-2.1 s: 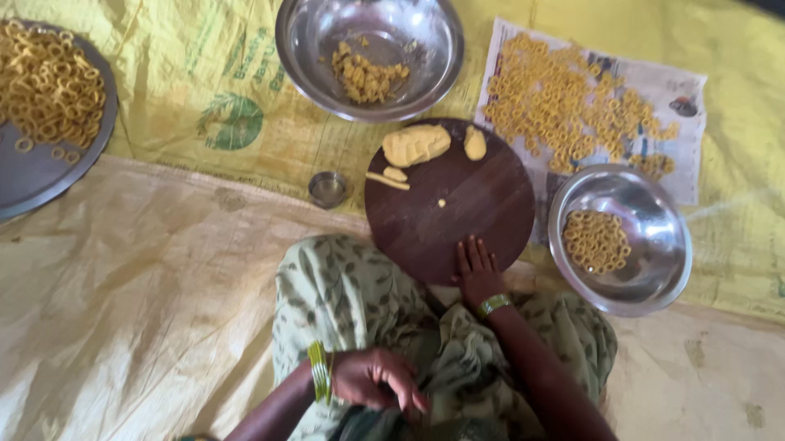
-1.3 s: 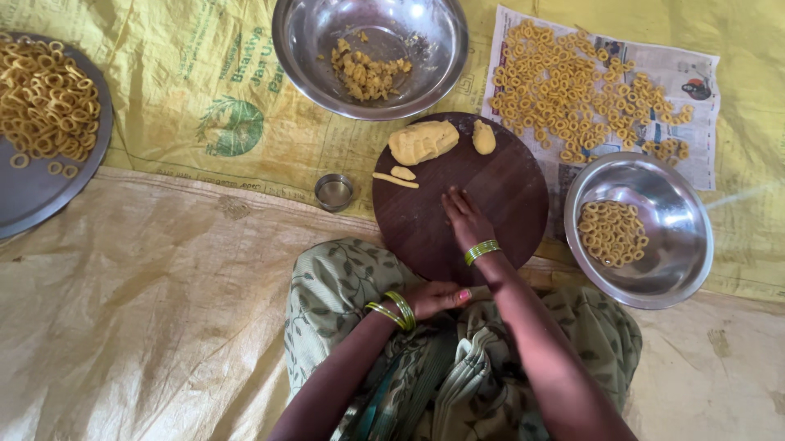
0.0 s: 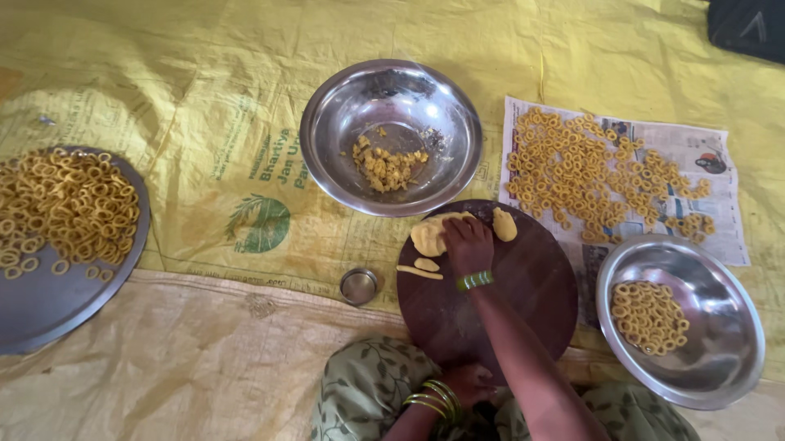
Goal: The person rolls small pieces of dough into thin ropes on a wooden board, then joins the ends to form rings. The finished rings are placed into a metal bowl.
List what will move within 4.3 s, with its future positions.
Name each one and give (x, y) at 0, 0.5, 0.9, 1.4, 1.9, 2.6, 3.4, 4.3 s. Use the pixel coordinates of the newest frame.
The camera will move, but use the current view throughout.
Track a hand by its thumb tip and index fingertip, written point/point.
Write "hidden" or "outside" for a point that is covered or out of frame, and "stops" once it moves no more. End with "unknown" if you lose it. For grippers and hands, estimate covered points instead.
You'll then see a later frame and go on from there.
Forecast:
left hand: (495, 391)/(487, 376) (494, 383)/(486, 369) (499, 405)/(490, 391) outside outside outside outside (514, 431)/(499, 417)
right hand: (442, 235)/(445, 222) (466, 250)/(470, 233) (485, 373)/(487, 337) (491, 392)/(485, 351) (567, 428)/(571, 388) (614, 403)/(620, 386) (538, 363)/(542, 349) (532, 360)/(534, 347)

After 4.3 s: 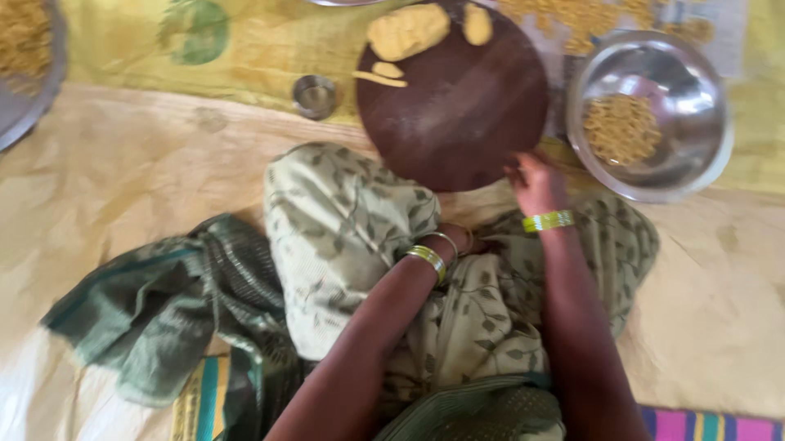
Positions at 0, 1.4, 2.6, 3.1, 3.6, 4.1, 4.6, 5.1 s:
thin dough rope: (380, 80) (380, 80) (380, 80) (391, 97) (438, 95) (450, 140) (453, 142) (450, 122)
left hand: (485, 245)/(474, 238) (303, 307)/(315, 296) (398, 91)/(393, 81) (383, 123)/(370, 107) (445, 137)/(441, 131) (433, 118)/(435, 106) (437, 112)/(439, 101) (433, 117)/(436, 105)
right hand: (508, 168)/(511, 154) (478, 169)/(478, 158) (486, 201)/(483, 178) (480, 184)/(477, 166) (477, 189)/(475, 171) (449, 190)/(466, 155) (430, 203)/(445, 158) (430, 150)/(454, 115)

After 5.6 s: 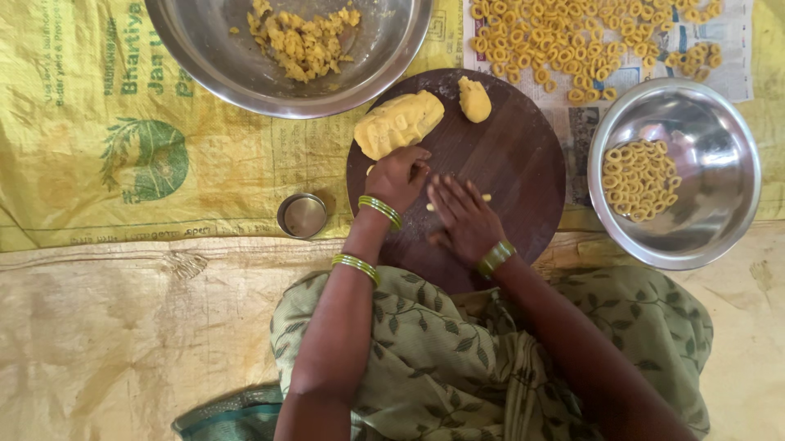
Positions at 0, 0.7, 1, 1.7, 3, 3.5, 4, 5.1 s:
thin dough rope: (459, 202) (459, 199) (461, 207) (456, 209) (444, 202) (440, 194) (443, 182) (443, 198)
left hand: (426, 168)/(426, 154) (431, 164)/(427, 151) (432, 152)/(429, 151) (437, 150)/(430, 146) (419, 258)/(381, 211) (395, 241)/(382, 201) (399, 244)/(389, 209) (408, 245)/(392, 205)
right hand: (426, 238)/(433, 188) (419, 239)/(431, 186) (420, 265)/(424, 208) (438, 254)/(445, 202) (429, 243)/(438, 195) (428, 247)/(445, 190) (430, 207)/(446, 151) (437, 231)/(449, 180)

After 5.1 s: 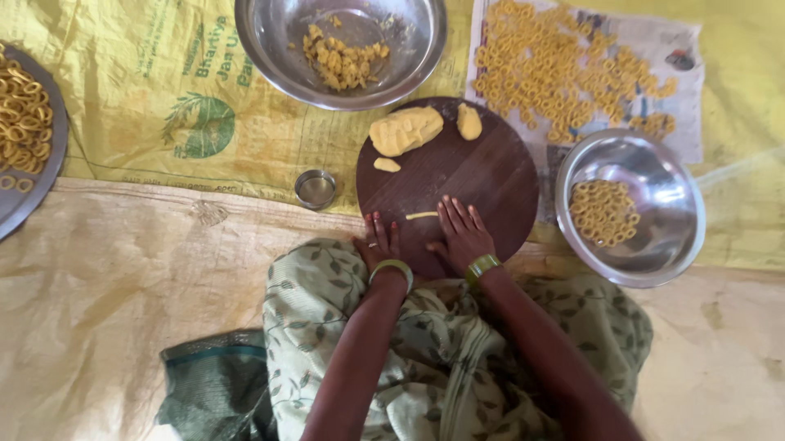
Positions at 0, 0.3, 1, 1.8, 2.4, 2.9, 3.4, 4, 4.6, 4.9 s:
thin dough rope: (435, 214) (440, 212) (440, 209) (438, 215) (440, 225) (443, 209) (449, 215) (456, 221) (451, 205) (449, 197)
right hand: (428, 244)/(443, 203) (424, 260)/(431, 215) (414, 260)/(422, 215) (438, 239)/(457, 199) (430, 273)/(441, 225) (443, 245)/(451, 199) (443, 257)/(451, 211) (469, 253)/(484, 209) (445, 253)/(453, 206) (445, 231)/(453, 187)

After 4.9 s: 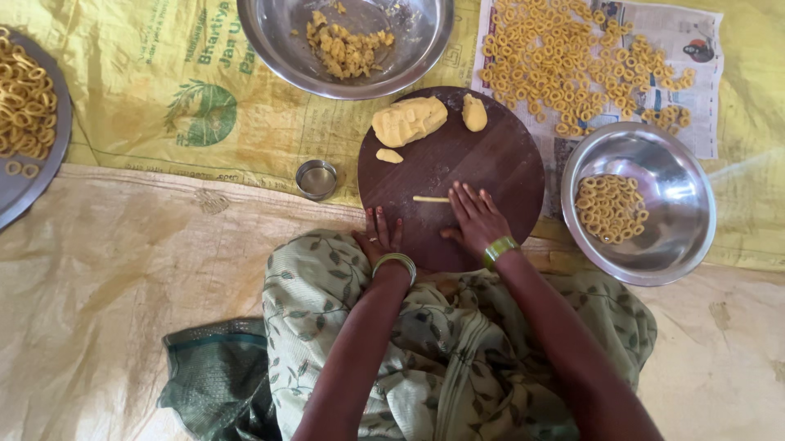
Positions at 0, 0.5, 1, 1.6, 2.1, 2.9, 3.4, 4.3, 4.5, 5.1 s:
thin dough rope: (449, 200) (452, 216) (450, 218) (452, 208) (450, 220) (452, 208) (454, 218) (452, 217) (457, 209) (457, 216)
right hand: (444, 234)/(453, 190) (443, 266)/(455, 220) (438, 267)/(450, 220) (449, 244)/(469, 202) (447, 272)/(460, 228) (432, 249)/(451, 208) (445, 265)/(459, 220) (456, 272)/(471, 228) (460, 243)/(477, 203) (468, 265)/(487, 220)

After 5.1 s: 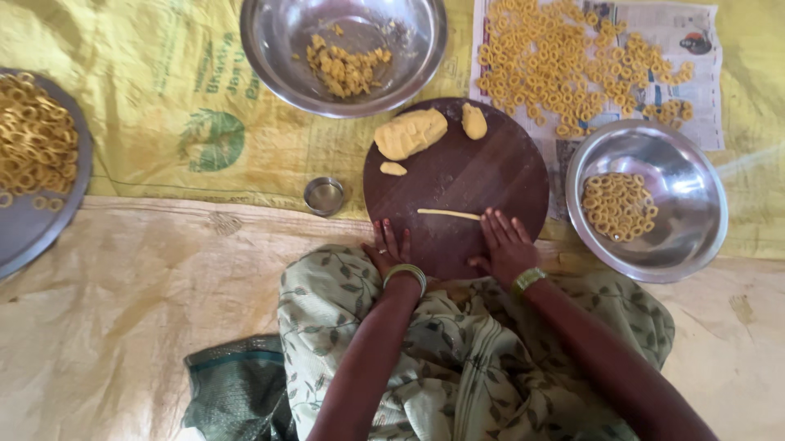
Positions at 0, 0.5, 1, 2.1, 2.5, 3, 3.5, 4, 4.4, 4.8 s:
thin dough rope: (456, 214) (460, 224) (469, 205) (459, 201) (462, 197) (465, 199) (464, 196) (473, 196) (470, 198) (468, 207)
left hand: (420, 269)/(405, 229) (417, 268)/(408, 231) (416, 268)/(410, 230) (517, 232)/(509, 195) (511, 245)/(508, 205) (511, 255)/(506, 214) (516, 251)/(513, 206) (529, 225)/(521, 185) (455, 213)/(457, 176) (441, 198)/(439, 196)
right hand: (471, 262)/(486, 216) (474, 275)/(491, 235) (461, 270)/(480, 230) (442, 311)/(446, 318) (442, 293)/(442, 289) (438, 286)/(432, 277) (432, 281)/(429, 274) (425, 298)/(431, 304) (429, 290)/(442, 304) (433, 299)/(440, 308)

